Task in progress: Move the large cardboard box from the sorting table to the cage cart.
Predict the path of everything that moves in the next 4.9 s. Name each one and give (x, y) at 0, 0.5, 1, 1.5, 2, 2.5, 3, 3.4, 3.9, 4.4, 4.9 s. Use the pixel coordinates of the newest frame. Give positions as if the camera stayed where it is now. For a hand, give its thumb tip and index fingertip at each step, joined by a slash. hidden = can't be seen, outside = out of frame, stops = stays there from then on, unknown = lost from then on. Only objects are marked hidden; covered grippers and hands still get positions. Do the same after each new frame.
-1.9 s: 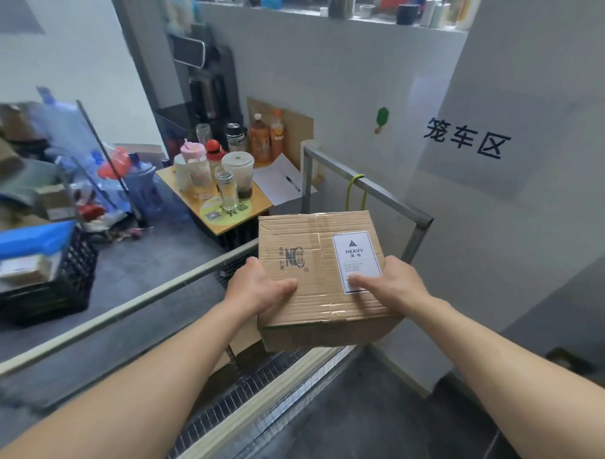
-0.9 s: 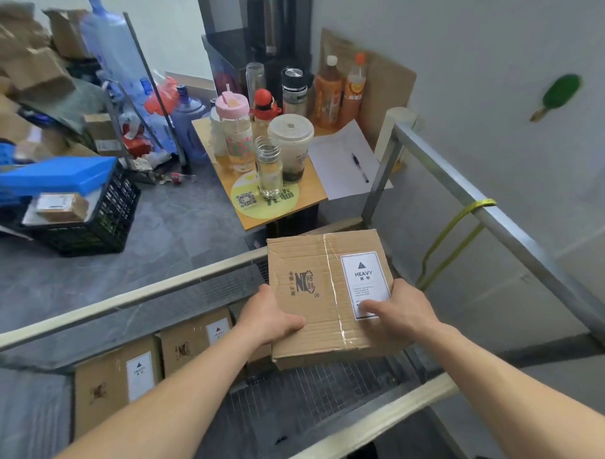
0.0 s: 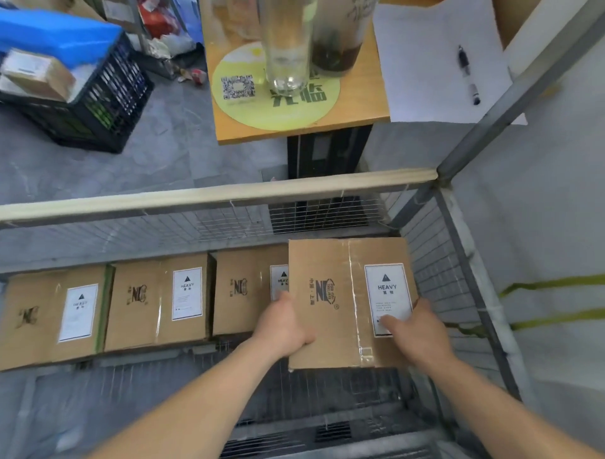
brown cardboard box with HEAVY label: (352, 302) (370, 304) (373, 301) (349, 289) (344, 288) (347, 290) (347, 290) (347, 290) (347, 290) hidden hidden
left hand: (312, 334)/(289, 303) (343, 327)/(316, 294) (341, 324)/(318, 296) (309, 311)/(302, 294) (313, 316)/(310, 297) (320, 314)/(309, 276) (485, 372)/(458, 251) unknown
right hand: (382, 320)/(406, 309) (398, 312)/(415, 299) (399, 304)/(419, 288) (367, 305)/(392, 280) (359, 305)/(375, 281) (349, 309)/(373, 275) (530, 371)/(596, 273) unknown

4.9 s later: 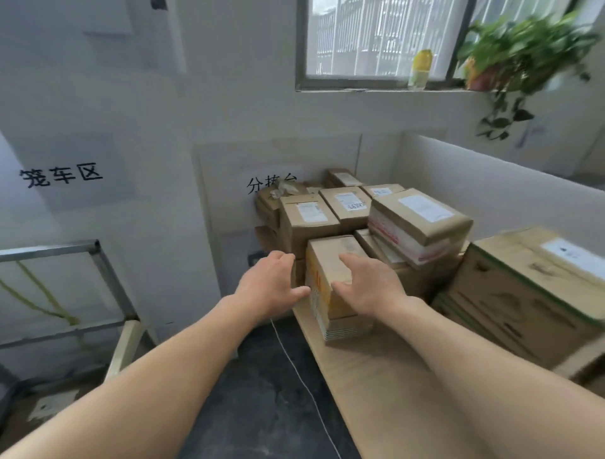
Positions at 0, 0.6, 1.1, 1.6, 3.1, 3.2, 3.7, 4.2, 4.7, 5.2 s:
creased cardboard box with HEAVY label and green stripe: hidden outside outside outside outside outside outside outside (451, 451) (450, 456)
left hand: (311, 285)/(294, 250) (428, 311)/(410, 270) (515, 349)/(497, 303) outside/(599, 344) outside outside outside/(484, 445) outside/(395, 435) outside/(389, 429) outside/(382, 427)
right hand: (332, 279)/(339, 258) (457, 313)/(466, 292) (552, 349)/(561, 336) outside outside outside outside (498, 458)/(529, 458) outside/(502, 435) (481, 458)/(498, 448)

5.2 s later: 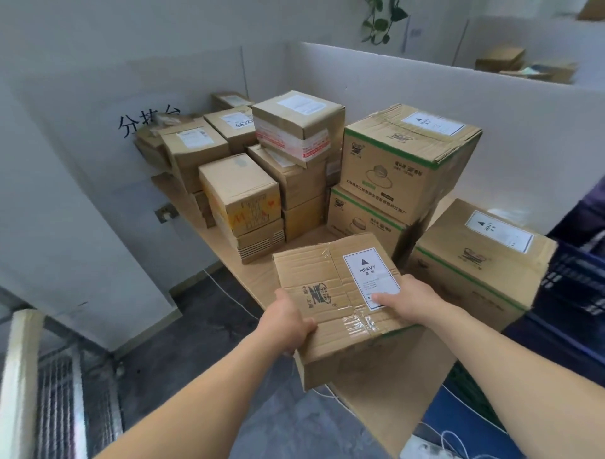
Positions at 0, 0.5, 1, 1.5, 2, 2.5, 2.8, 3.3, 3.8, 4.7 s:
creased cardboard box with HEAVY label and green stripe: (345, 303) (341, 296) (325, 278) (255, 266) (189, 263) (137, 287) (42, 298) outside outside outside
left hand: (313, 319)/(287, 301) (306, 317)/(285, 299) (305, 294)/(267, 277) (238, 287)/(184, 278) (166, 288)/(103, 288) (111, 317)/(43, 321) (11, 329)/outside outside outside outside
right hand: (369, 296)/(384, 288) (363, 294)/(375, 287) (347, 275)/(357, 266) (285, 254)/(309, 244) (217, 246)/(243, 233) (169, 264)/(196, 253) (82, 272)/(116, 256) outside outside outside

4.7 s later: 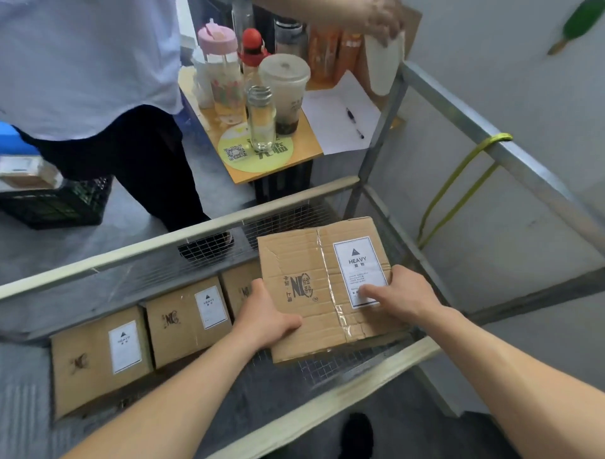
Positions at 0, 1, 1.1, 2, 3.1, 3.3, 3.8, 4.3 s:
creased cardboard box with HEAVY label and green stripe: (331, 287) (344, 324) (346, 326) (341, 325) (348, 329) stops
left hand: (302, 317)/(271, 289) (325, 346)/(305, 330) (327, 349)/(309, 333) (309, 322)/(302, 319) (323, 351)/(312, 333) (330, 351)/(314, 329) (324, 319)/(313, 301) (421, 340)/(411, 293)
right hand: (358, 290)/(382, 285) (362, 316)/(373, 307) (365, 317)/(373, 308) (357, 300)/(370, 306) (368, 317)/(371, 303) (364, 320)/(366, 305) (352, 295)/(361, 285) (457, 328)/(469, 313)

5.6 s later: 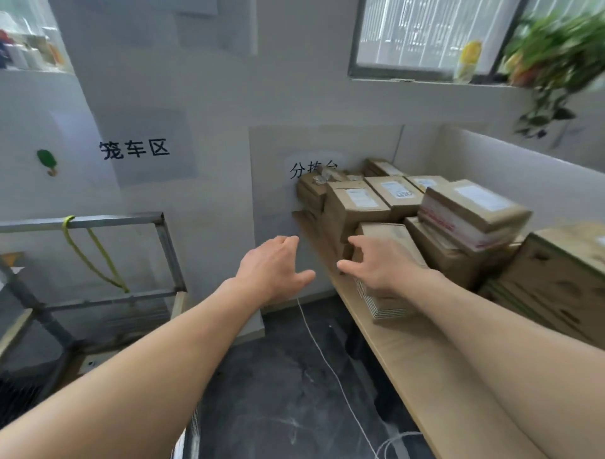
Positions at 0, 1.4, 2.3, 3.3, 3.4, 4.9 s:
taped cardboard box with HEAVY label and green stripe: (562, 279) outside outside (548, 402) (536, 413) (283, 380)
left hand: (315, 267)/(297, 236) outside outside/(578, 279) (509, 407)/(482, 376) (506, 426)/(469, 388) (255, 393)/(212, 383)
right hand: (337, 259)/(350, 232) outside outside (591, 414)/outside (574, 425)/outside (304, 367)/(326, 351)

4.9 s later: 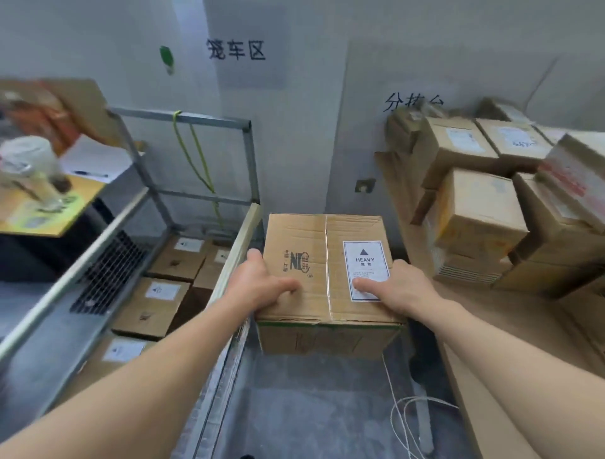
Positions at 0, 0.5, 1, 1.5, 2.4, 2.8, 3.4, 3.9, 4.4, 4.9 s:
taped cardboard box with HEAVY label and green stripe: (328, 279) (184, 208) (142, 203) (159, 275) (181, 314) (200, 319) (203, 321) (196, 312) stops
left hand: (301, 283)/(267, 264) (155, 224)/(121, 219) (127, 224)/(94, 232) (158, 301)/(134, 314) (181, 337)/(164, 349) (194, 352)/(183, 355) (197, 352)/(189, 354) (154, 291)/(136, 297) (168, 204)/(146, 199) (243, 174)/(212, 150)
right hand: (351, 280)/(377, 276) (205, 202)/(232, 197) (158, 199)/(177, 189) (173, 267)/(181, 252) (191, 304)/(196, 288) (213, 302)/(211, 292) (210, 303)/(208, 293) (170, 271)/(174, 263) (185, 201)/(198, 194) (251, 168)/(267, 154)

